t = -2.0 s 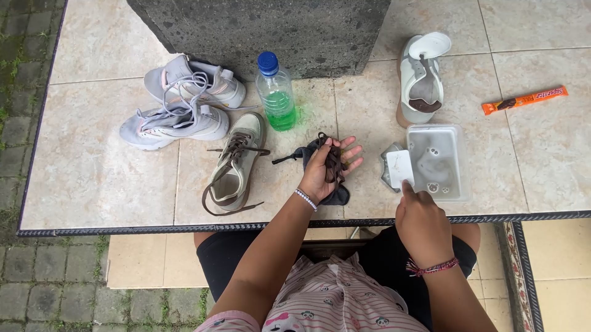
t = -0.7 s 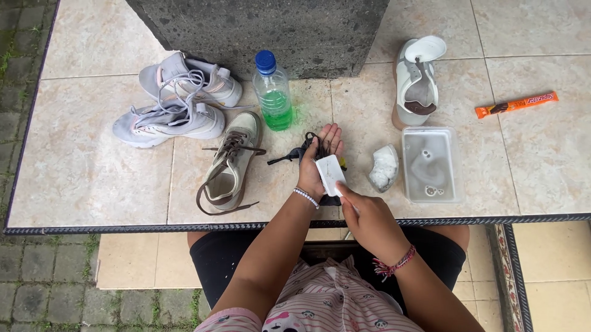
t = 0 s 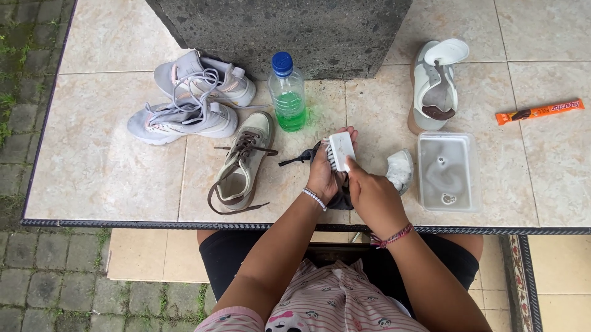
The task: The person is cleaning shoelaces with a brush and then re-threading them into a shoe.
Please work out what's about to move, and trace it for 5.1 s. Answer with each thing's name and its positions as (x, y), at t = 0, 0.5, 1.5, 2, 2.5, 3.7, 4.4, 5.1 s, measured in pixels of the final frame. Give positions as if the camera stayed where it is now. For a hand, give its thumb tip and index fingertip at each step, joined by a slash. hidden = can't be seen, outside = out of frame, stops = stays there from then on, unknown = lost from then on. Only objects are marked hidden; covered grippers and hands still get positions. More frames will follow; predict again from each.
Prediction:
white scrub brush: (342, 153) (338, 170) (331, 133) (333, 136) (323, 160) (325, 181) (326, 165) (322, 169)
loose dark brown shoelace: (331, 169) (328, 145) (323, 149) (327, 154) (336, 148) (326, 154) (326, 144) (332, 159)
left hand: (329, 138)/(346, 129) (324, 134)/(339, 123) (323, 135)/(335, 127) (320, 128)/(320, 124) (318, 132)/(334, 120) (321, 136)/(319, 120) (320, 134)/(332, 117) (317, 134)/(331, 119)
right hand: (354, 178)/(348, 160) (356, 191)/(343, 178) (341, 154)/(333, 151) (343, 156)/(337, 143) (339, 179)/(329, 166) (341, 205)/(330, 191) (343, 185)/(333, 174) (339, 188)/(330, 175)

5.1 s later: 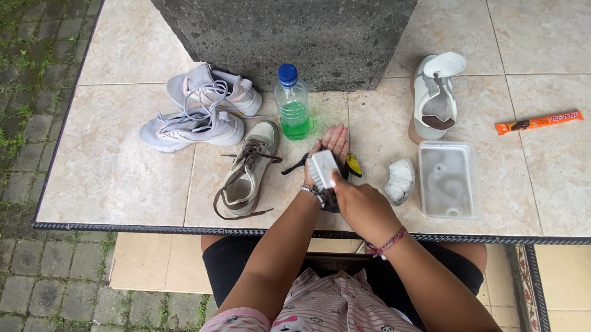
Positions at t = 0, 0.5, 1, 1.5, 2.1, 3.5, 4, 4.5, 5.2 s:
white scrub brush: (325, 171) (326, 167) (340, 143) (458, 167) (453, 174) (373, 164) (333, 170) (333, 172) (381, 147)
loose dark brown shoelace: (335, 164) (338, 169) (341, 174) (337, 168) (343, 181) (328, 150) (326, 143) (324, 143) (327, 156)
left hand: (320, 140)/(334, 125) (318, 139)/(330, 125) (324, 140)/(335, 135) (315, 135)/(333, 123) (342, 146)/(357, 131) (320, 135)/(328, 124) (320, 145)/(331, 133) (321, 145)/(330, 134) (337, 188)/(331, 152)
right hand: (341, 189)/(333, 177) (342, 181)/(331, 179) (352, 160)/(344, 150) (461, 191)/(462, 170) (455, 198)/(456, 180) (397, 187)/(387, 163) (349, 191)/(336, 177) (347, 191)/(336, 179) (398, 165)/(388, 148)

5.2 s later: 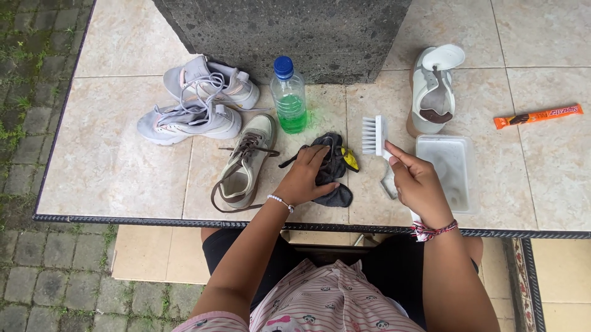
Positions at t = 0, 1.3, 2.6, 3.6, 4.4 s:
white scrub brush: (379, 143) (357, 166) (334, 140) (335, 141) (318, 139)
loose dark brown shoelace: (325, 152) (328, 153) (323, 158) (324, 160) (349, 153)
left hand: (335, 184)/(329, 147) (326, 136)/(338, 124) (314, 145)/(333, 138) (318, 153)/(334, 148) (345, 158)/(353, 144)
right hand: (395, 162)/(386, 144) (379, 192)/(365, 171) (345, 158)/(339, 145) (342, 160)/(339, 148) (353, 160)/(339, 147)

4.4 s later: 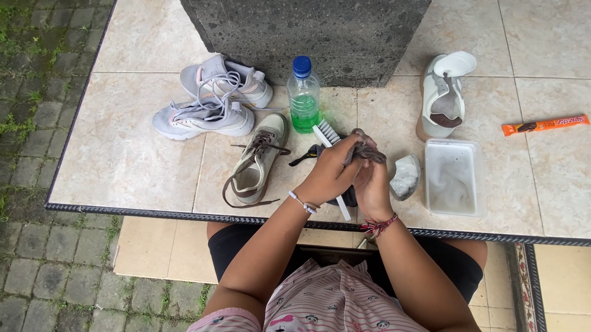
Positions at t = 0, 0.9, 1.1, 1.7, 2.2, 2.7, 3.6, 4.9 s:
loose dark brown shoelace: (365, 150) (506, 158) (458, 170) (462, 169) (453, 175) (476, 166) (472, 159) (474, 154)
left hand: (361, 155)/(370, 141) (354, 151)/(362, 149) (342, 149)/(350, 148) (338, 158)/(347, 160) stops
right hand: (367, 158)/(354, 145) (525, 123)/(509, 128) (469, 159)/(485, 126) (460, 169)/(458, 163) (447, 181)/(459, 152) (486, 159)/(473, 150) (488, 152)/(478, 171) (461, 148)/(472, 165)

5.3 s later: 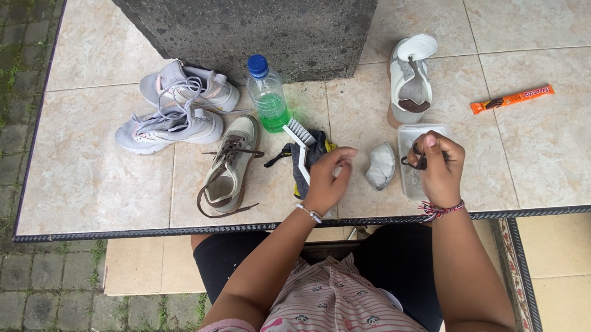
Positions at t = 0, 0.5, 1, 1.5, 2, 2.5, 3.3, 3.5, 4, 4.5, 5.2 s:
loose dark brown shoelace: (416, 158) (418, 163) (466, 149) (459, 140) (452, 132) (446, 124) (415, 58) (406, 85) (481, 4) outside (500, 2)
left hand: (349, 162)/(358, 151) (385, 143)/(407, 141) (368, 156)/(377, 150) (331, 160)/(339, 152) (330, 160)/(337, 152) stops
right hand: (426, 135)/(429, 162) (410, 155)/(406, 134) (457, 126)/(460, 160) (473, 117)/(453, 153) (467, 126)/(454, 155) (453, 135)/(452, 108) (428, 46)/(426, 45) (417, 81)/(413, 73) outside outside outside

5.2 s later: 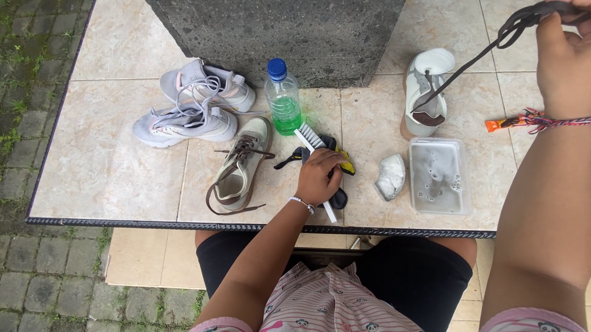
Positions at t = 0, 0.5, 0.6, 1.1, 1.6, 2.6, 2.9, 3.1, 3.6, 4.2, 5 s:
white scrub brush: (310, 140) (310, 140) (310, 140) (310, 140) (310, 140) (377, 131) (404, 156) (409, 166) (442, 172) (439, 170) (391, 180)
loose dark brown shoelace: (522, 21) (457, 75) (443, 94) (408, 110) stops
left hand: (336, 167)/(346, 161) (335, 167)/(345, 161) (335, 167)/(345, 161) (333, 168)/(343, 161) (270, 169)/(278, 167) (179, 174)/(206, 167) (210, 177)/(227, 170) (210, 173)/(222, 174) (220, 161)/(225, 160) (227, 154)/(230, 153) (223, 157)/(231, 157)
right hand: (554, 18)/(570, 2) (473, 69)/(476, 59) (455, 87)/(452, 82) (426, 110)/(415, 110) (318, 186)/(315, 177) (386, 171)/(390, 150) (419, 195)/(423, 167) (425, 207)/(421, 183) (448, 206)/(451, 188) (446, 207)/(445, 187) (392, 215)/(396, 197)

